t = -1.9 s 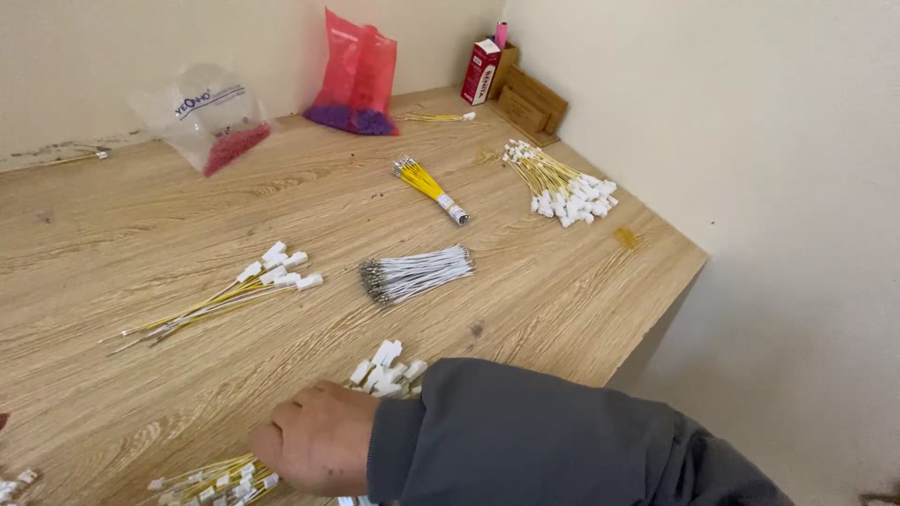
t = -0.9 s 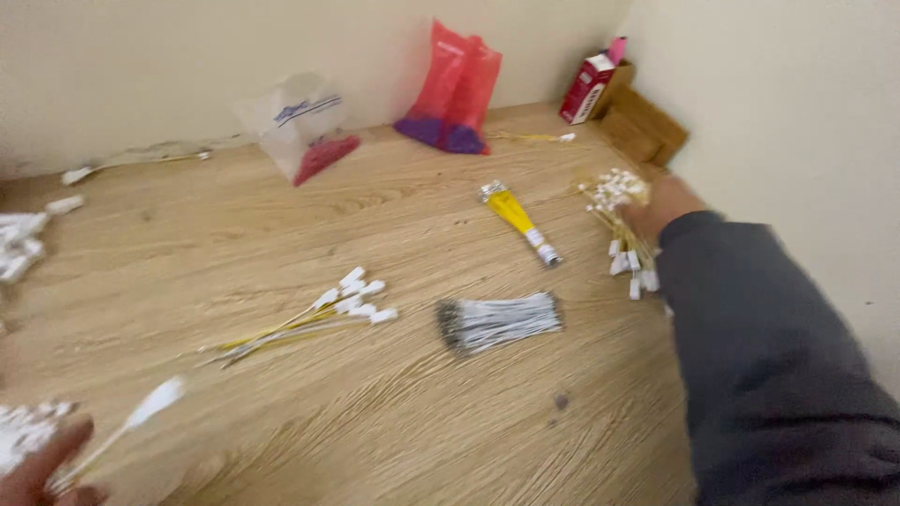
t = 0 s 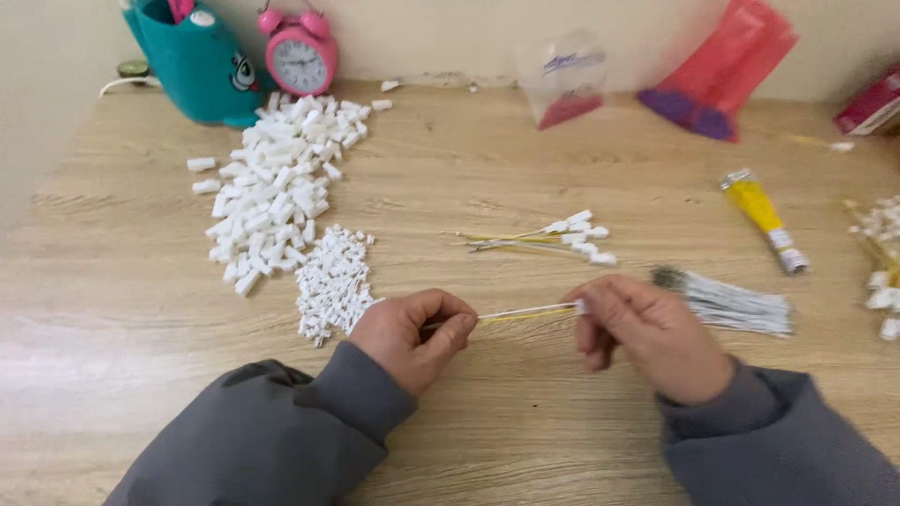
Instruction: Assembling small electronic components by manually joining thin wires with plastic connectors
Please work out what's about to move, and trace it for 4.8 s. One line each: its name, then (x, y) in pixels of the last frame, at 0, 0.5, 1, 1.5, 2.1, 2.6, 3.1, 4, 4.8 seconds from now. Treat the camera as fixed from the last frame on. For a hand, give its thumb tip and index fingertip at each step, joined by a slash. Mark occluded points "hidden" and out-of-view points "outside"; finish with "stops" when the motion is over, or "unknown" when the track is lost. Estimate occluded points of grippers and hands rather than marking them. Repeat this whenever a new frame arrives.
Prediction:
yellow and white wire pair with white plug: (523, 312) (488, 320) (480, 300) (502, 301) (501, 314) (504, 312) (501, 322) (507, 331) (509, 332)
left hand: (466, 322)/(469, 330) (456, 322)/(458, 327) (458, 298)/(457, 309) (462, 303)/(458, 309) (365, 307)/(365, 292) (379, 311)/(372, 307) (450, 313)/(459, 301) (452, 315)/(465, 316) (454, 314)/(465, 321)
right hand: (591, 294)/(564, 308) (498, 328)/(488, 306) (481, 297)/(473, 300) (487, 299)/(482, 291) (488, 312)/(487, 302) (489, 311)/(486, 303) (491, 315)/(485, 314) (485, 321)/(484, 328) (488, 323)/(488, 336)

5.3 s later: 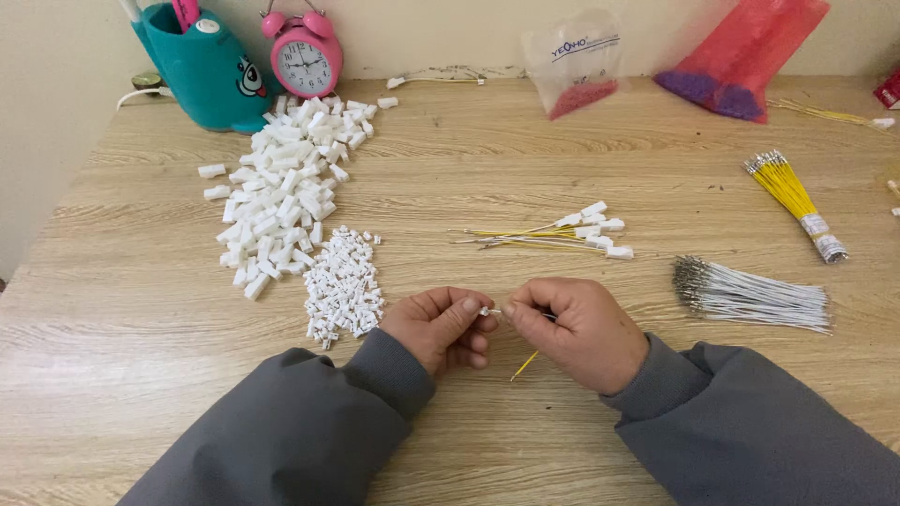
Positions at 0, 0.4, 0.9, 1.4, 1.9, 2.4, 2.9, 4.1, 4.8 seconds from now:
yellow and white wire pair with white plug: (537, 318) (540, 321) (537, 321) (537, 317) (532, 319) (505, 293) (511, 300) (504, 305) (512, 307)
small white connector: (485, 311) (488, 316) (488, 315) (489, 308) (490, 310) (472, 292) (480, 301) stops
left hand: (478, 299)/(490, 306) (482, 303)/(490, 312) (481, 302)/(490, 310) (480, 303)/(486, 306) (487, 306)/(492, 309) (465, 286)/(469, 293) (473, 295)/(469, 285) (477, 300)/(475, 291) (476, 302)/(473, 289)
right hand: (514, 310)/(516, 324) (511, 311)/(514, 325) (507, 310)/(510, 323) (501, 308)/(501, 305) (501, 313)/(501, 314) (511, 298)/(499, 297) (505, 297)/(512, 303) (501, 306)/(510, 312) (500, 310)/(502, 308)

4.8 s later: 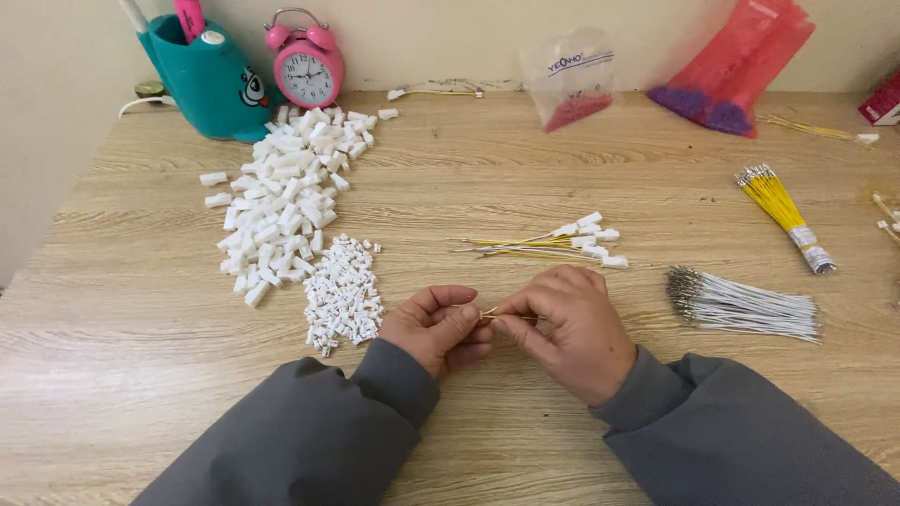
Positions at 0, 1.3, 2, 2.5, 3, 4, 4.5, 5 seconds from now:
yellow and white wire pair with white plug: (512, 316) (527, 340) (527, 340) (527, 340) (527, 340) hidden hidden hidden
yellow and white wire pair with white plug: (548, 256) (529, 264) (517, 292) (534, 285) (542, 292) (535, 314) (540, 317) (535, 321)
small white connector: (481, 316) (474, 338) (474, 338) (474, 338) (474, 338) hidden hidden hidden
left hand: (475, 311)/(472, 298) (476, 303)/(461, 258) (452, 302)/(458, 300) (388, 274)/(391, 258) (385, 251)/(377, 241) (471, 302)/(485, 297) (475, 308)/(493, 307) (477, 311)/(494, 310)
right hand: (499, 319)/(501, 317) (578, 288)/(583, 271) (551, 300)/(556, 268) (518, 282)/(513, 282) (520, 288)/(518, 280) (509, 309)/(504, 311) (510, 312)/(511, 321) (508, 313)/(512, 328)

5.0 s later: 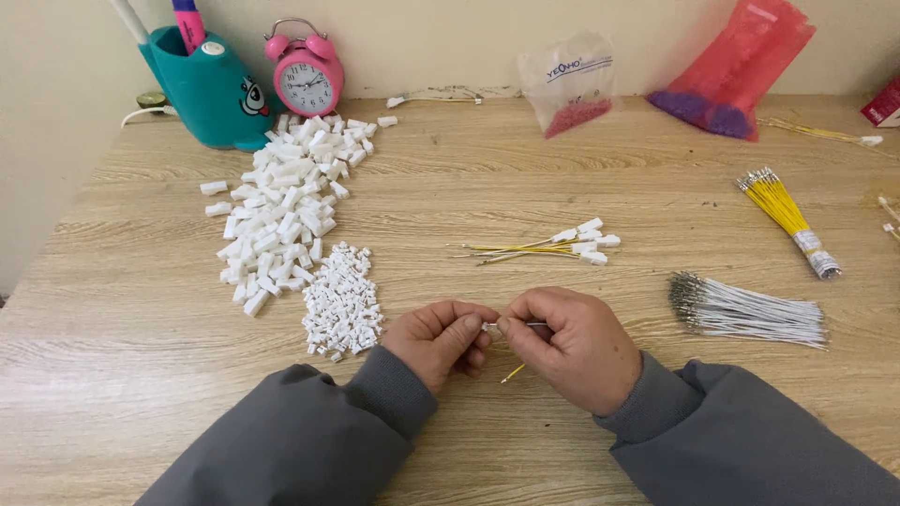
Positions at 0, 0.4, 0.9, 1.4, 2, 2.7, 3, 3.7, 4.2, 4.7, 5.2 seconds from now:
yellow and white wire pair with white plug: (534, 329) (532, 329) (538, 323) (508, 319) (509, 313) (515, 317) (513, 320) (517, 325) (526, 350) stops
yellow and white wire pair with white plug: hidden hidden hidden hidden hidden hidden hidden (540, 254) (540, 254) (532, 247) (513, 310)
left hand: (476, 319)/(493, 318) (480, 322)/(493, 321) (482, 313)/(486, 301) (471, 312)/(470, 294) (475, 319)/(471, 296) (478, 323)/(471, 300) (476, 324)/(471, 303) (480, 324)/(476, 302) (476, 347)/(496, 338) (471, 312)/(472, 283) (489, 324)/(490, 308)
right hand: (507, 321)/(511, 336) (504, 325)/(511, 338) (509, 314)/(507, 321) (504, 327)/(494, 327) (507, 318)/(516, 328) (506, 323)/(516, 334) (505, 326)/(513, 338) (501, 333)/(506, 330) (594, 255)/(588, 245) (584, 267)/(576, 243) (528, 307)/(521, 293)

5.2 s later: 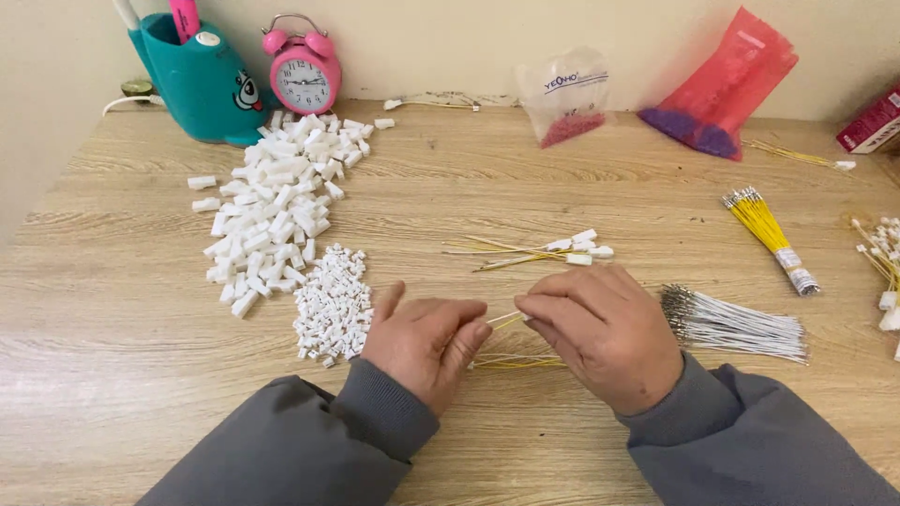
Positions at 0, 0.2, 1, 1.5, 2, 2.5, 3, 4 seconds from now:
yellow and white wire pair with white plug: (512, 316) (512, 314) (547, 308) (552, 320) (545, 320) (537, 337) stops
left hand: (485, 330)/(486, 313) (475, 325)/(475, 332) (369, 285)/(374, 268) (373, 353)/(374, 337) (417, 334)/(410, 326) (470, 334)/(476, 321) (475, 339)/(482, 327) (479, 343)/(484, 335)
right hand: (527, 313)/(521, 299) (535, 312)/(528, 299) (521, 308)/(517, 303) (523, 312)/(519, 308) (517, 314)/(513, 311) (512, 334)/(510, 339) (511, 334)/(513, 345) (509, 340)/(513, 350)

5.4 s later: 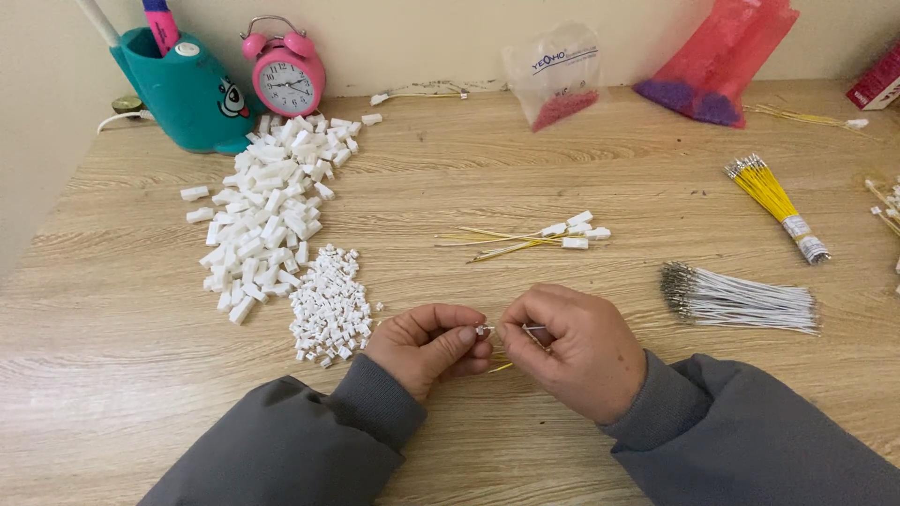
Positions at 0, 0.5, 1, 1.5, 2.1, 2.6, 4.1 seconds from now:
yellow and white wire pair with white plug: (532, 332) (529, 335) (526, 338) (519, 322) (509, 317) (509, 319) (542, 338)
left hand: (470, 334)/(478, 322) (471, 335)/(476, 324) (477, 335)/(481, 327) (472, 314)/(476, 305) (474, 320)/(476, 310) (473, 321)/(479, 311) (461, 327)/(470, 317)
right hand: (503, 329)/(508, 338) (501, 335)/(506, 342) (495, 333)/(499, 346) (514, 331)/(495, 321) (498, 329)/(510, 339) (500, 326)/(517, 340) (583, 237)/(574, 230)

